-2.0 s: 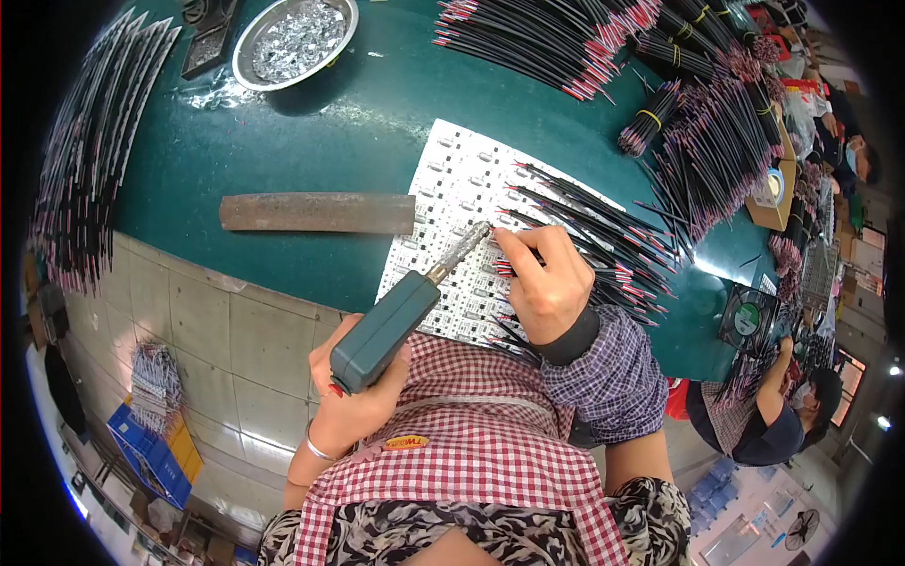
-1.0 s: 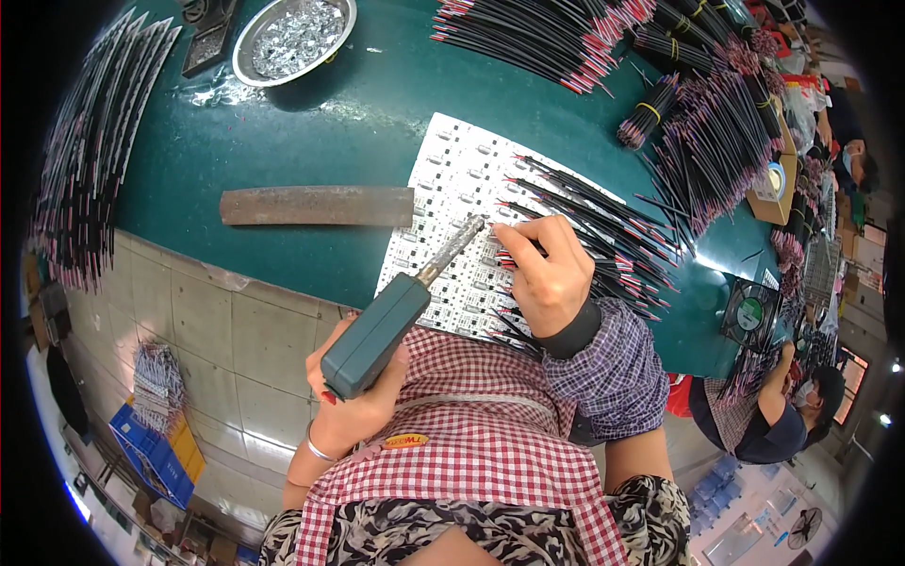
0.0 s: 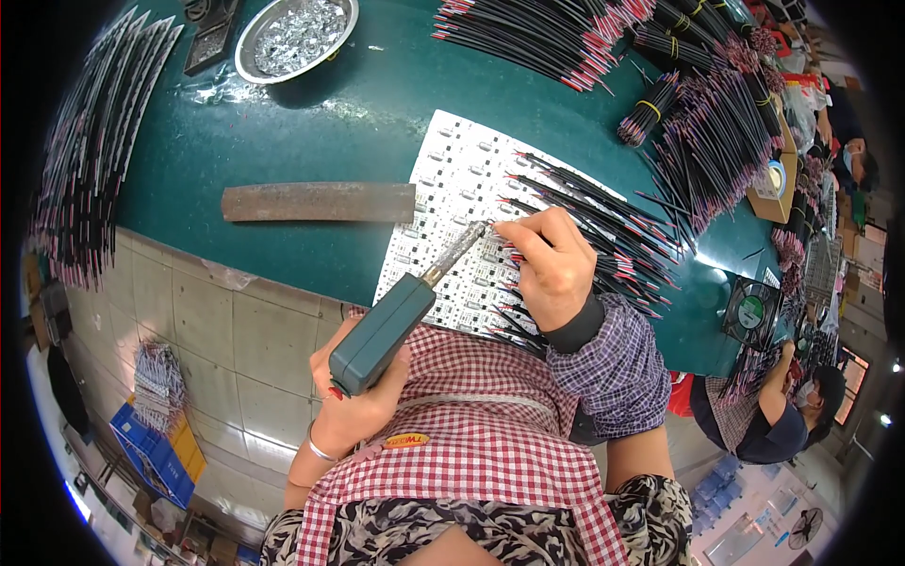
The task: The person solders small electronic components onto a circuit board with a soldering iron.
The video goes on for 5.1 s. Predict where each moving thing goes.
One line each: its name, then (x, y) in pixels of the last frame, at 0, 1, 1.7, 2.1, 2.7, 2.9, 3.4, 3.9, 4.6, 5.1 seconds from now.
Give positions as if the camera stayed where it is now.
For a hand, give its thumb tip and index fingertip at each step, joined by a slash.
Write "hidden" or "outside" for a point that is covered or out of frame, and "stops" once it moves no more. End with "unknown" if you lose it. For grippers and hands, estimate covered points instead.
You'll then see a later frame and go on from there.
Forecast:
green soldering gun: (385, 330) (368, 333) (366, 334) (372, 338) (373, 338) (375, 338) (372, 345) (379, 345) (379, 341) (371, 347)
handful of black cables: (600, 263) (596, 265) (591, 281) stops
right hand: (527, 247)/(506, 227) (517, 251)/(505, 224) (524, 275)/(495, 239) (520, 273)/(497, 241) (526, 277)/(497, 239) (526, 276)/(498, 240) (525, 276)/(497, 242) (519, 267)/(499, 246) unknown

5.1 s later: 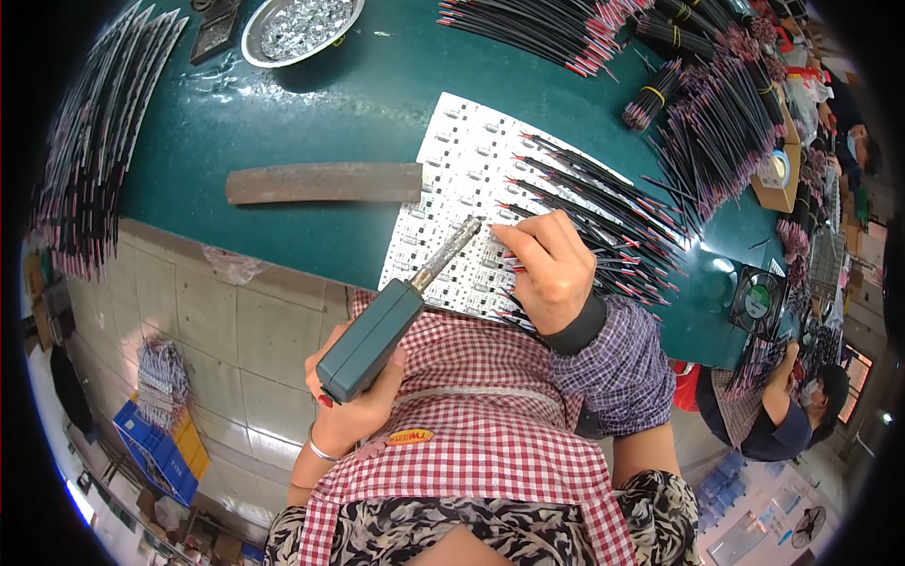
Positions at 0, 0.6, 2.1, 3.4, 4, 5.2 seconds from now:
green soldering gun: (373, 335) (377, 340) (367, 348) (373, 353) (383, 356) (344, 369)
handful of black cables: (600, 266) (598, 266) (597, 281) (593, 285) (594, 282) (591, 290)
left hand: (394, 354)/(389, 335) (397, 360)/(391, 345) (393, 364)/(384, 349) (395, 369)/(389, 351) (397, 372)/(392, 359) (383, 382)/(371, 363)
right hand: (533, 259)/(504, 228) (530, 254)/(502, 228) (522, 278)/(498, 243) (522, 278)/(496, 248) stops

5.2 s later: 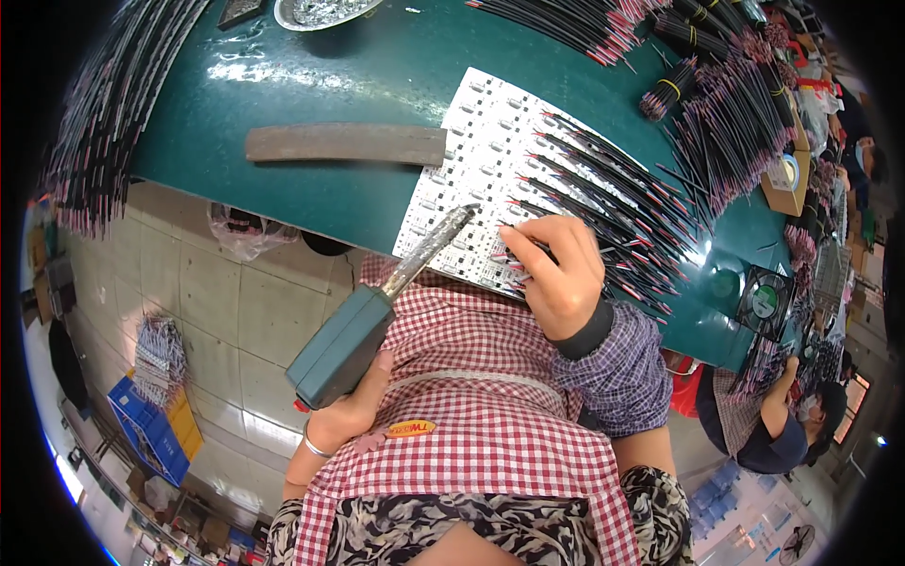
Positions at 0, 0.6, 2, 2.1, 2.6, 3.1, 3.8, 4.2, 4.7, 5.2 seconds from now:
green soldering gun: (346, 341) (352, 340) (385, 341) (373, 345) (385, 345) (371, 347) (374, 351) (383, 355) (361, 361) (347, 356)
left hand: (386, 358)/(375, 337) (390, 357)/(381, 336) (401, 360)/(396, 344) (396, 361)/(394, 346) (399, 363)/(393, 350) (393, 362)/(388, 345) (394, 365)/(389, 349) (399, 365)/(393, 352) (391, 372)/(381, 355) (383, 368)/(372, 347)
right hand: (535, 255)/(512, 226) (533, 271)/(501, 227) (529, 272)/(503, 242) (529, 272)/(503, 242) (532, 275)/(505, 244) (533, 275)/(505, 247) (533, 274)/(504, 245) (530, 274)/(503, 246) (529, 278)/(508, 250) (508, 272)/(493, 242)

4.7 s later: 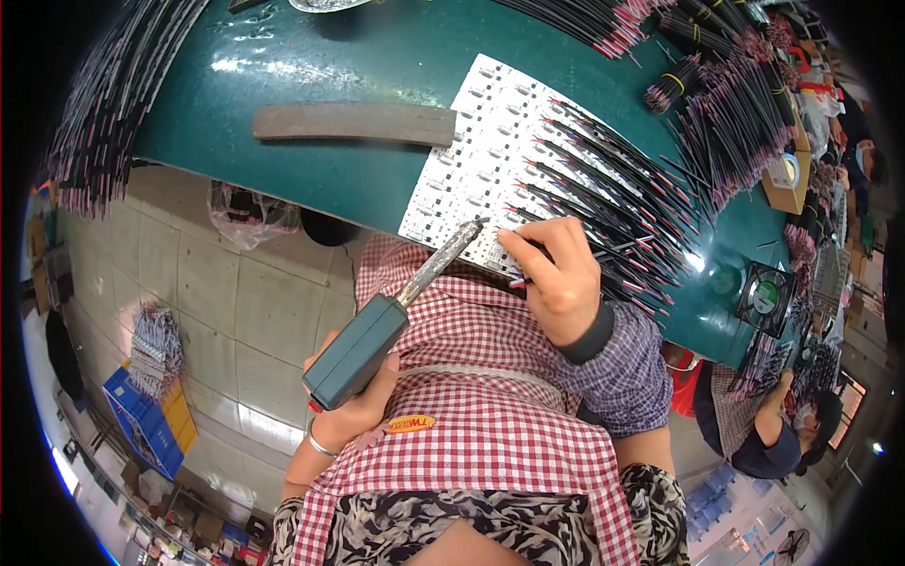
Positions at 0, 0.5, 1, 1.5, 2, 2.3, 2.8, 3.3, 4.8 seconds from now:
green soldering gun: (361, 348) (346, 341) (347, 339) (367, 343) (377, 347) (375, 348) (380, 345) (369, 349) (342, 357)
handful of black cables: (602, 277) (601, 275) (600, 281) (592, 290) stops
right hand: (532, 265)/(512, 236) (511, 258)/(497, 227) (529, 266)/(508, 234) (517, 270)/(502, 246) stops

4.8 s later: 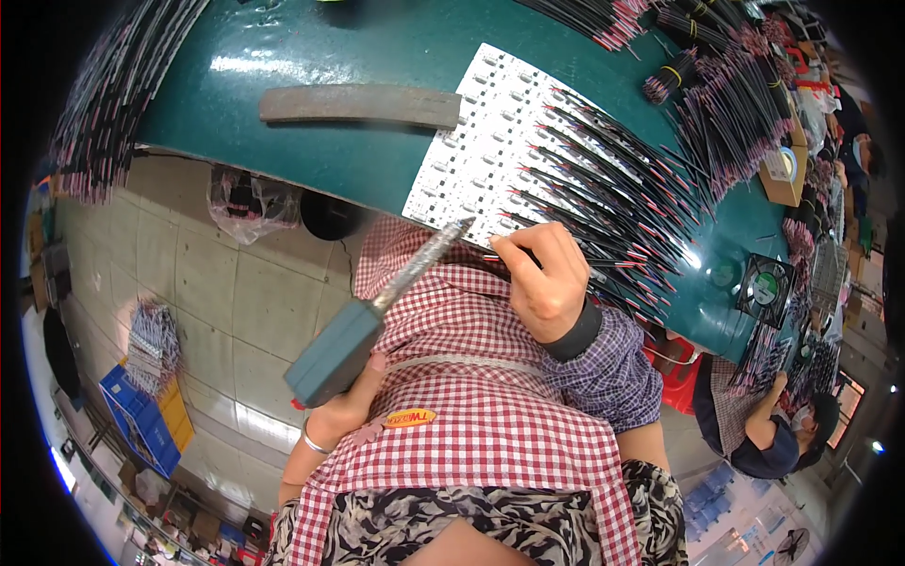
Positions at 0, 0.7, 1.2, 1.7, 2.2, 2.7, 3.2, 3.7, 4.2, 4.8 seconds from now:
green soldering gun: (341, 350) (304, 297) (288, 270) (290, 245) (289, 255) (278, 227) (286, 183) (318, 83) (213, 162) (242, 160)
handful of black cables with red and blue tips: hidden (759, 150) (759, 150) (708, 160) (704, 171) (698, 181) (710, 183) (775, 271) (767, 268) (771, 281)
left hand: (381, 361)/(374, 347) (341, 310)/(321, 280) (335, 281)/(310, 253) (340, 262)/(315, 228) (337, 266)/(316, 243) (327, 247)/(296, 219) (321, 233)/(320, 269) (335, 219)/(306, 196) (269, 243)/(253, 247) (290, 211)/(278, 232)
right hand: (520, 259)/(500, 240) (688, 113)/(684, 83) (577, 57)/(561, 19) (679, 200)/(696, 153) (682, 178)/(686, 170) (674, 183)/(679, 175) (674, 178)/(679, 172) (720, 226)/(724, 225) (730, 223)/(725, 227) (748, 234)/(736, 234)

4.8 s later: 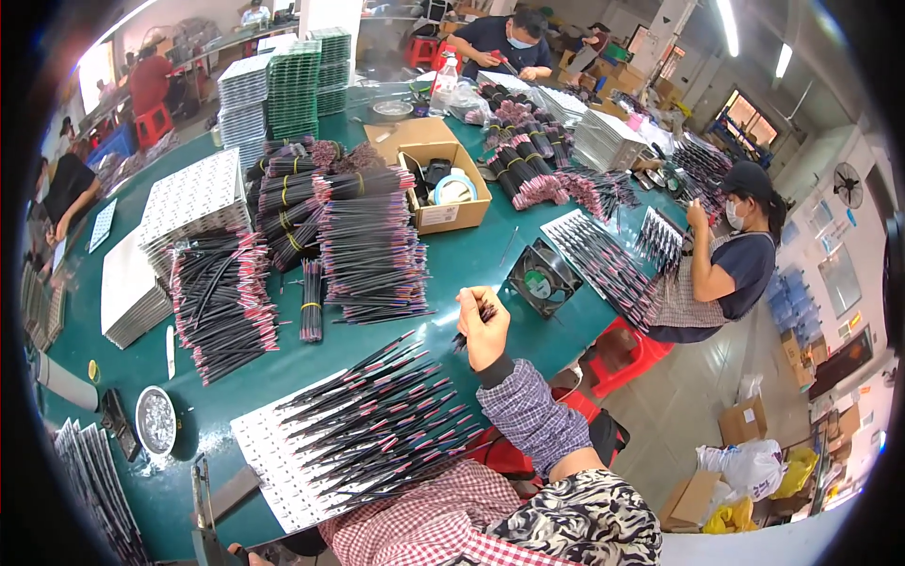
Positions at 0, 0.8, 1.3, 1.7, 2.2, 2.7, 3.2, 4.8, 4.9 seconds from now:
green soldering gun: (209, 542) (223, 556) (230, 560) (226, 539) (254, 516) (272, 500) stops
handful of black cables with red and blue tips: (477, 318) (347, 318) (311, 350) (320, 395) (310, 401) (304, 402) hidden (301, 403) (301, 403)
left hand: (249, 552)/(255, 564) (257, 552)/(256, 558) (256, 560)/(238, 548) (254, 543)/(232, 525) (278, 521)/(262, 511) (286, 506)/(278, 502) stops
right hand: (461, 292)/(459, 302) (321, 361)/(319, 355) (312, 381)/(313, 369) (301, 417)/(281, 404) (315, 412)/(285, 405) (309, 420)/(285, 413) unknown

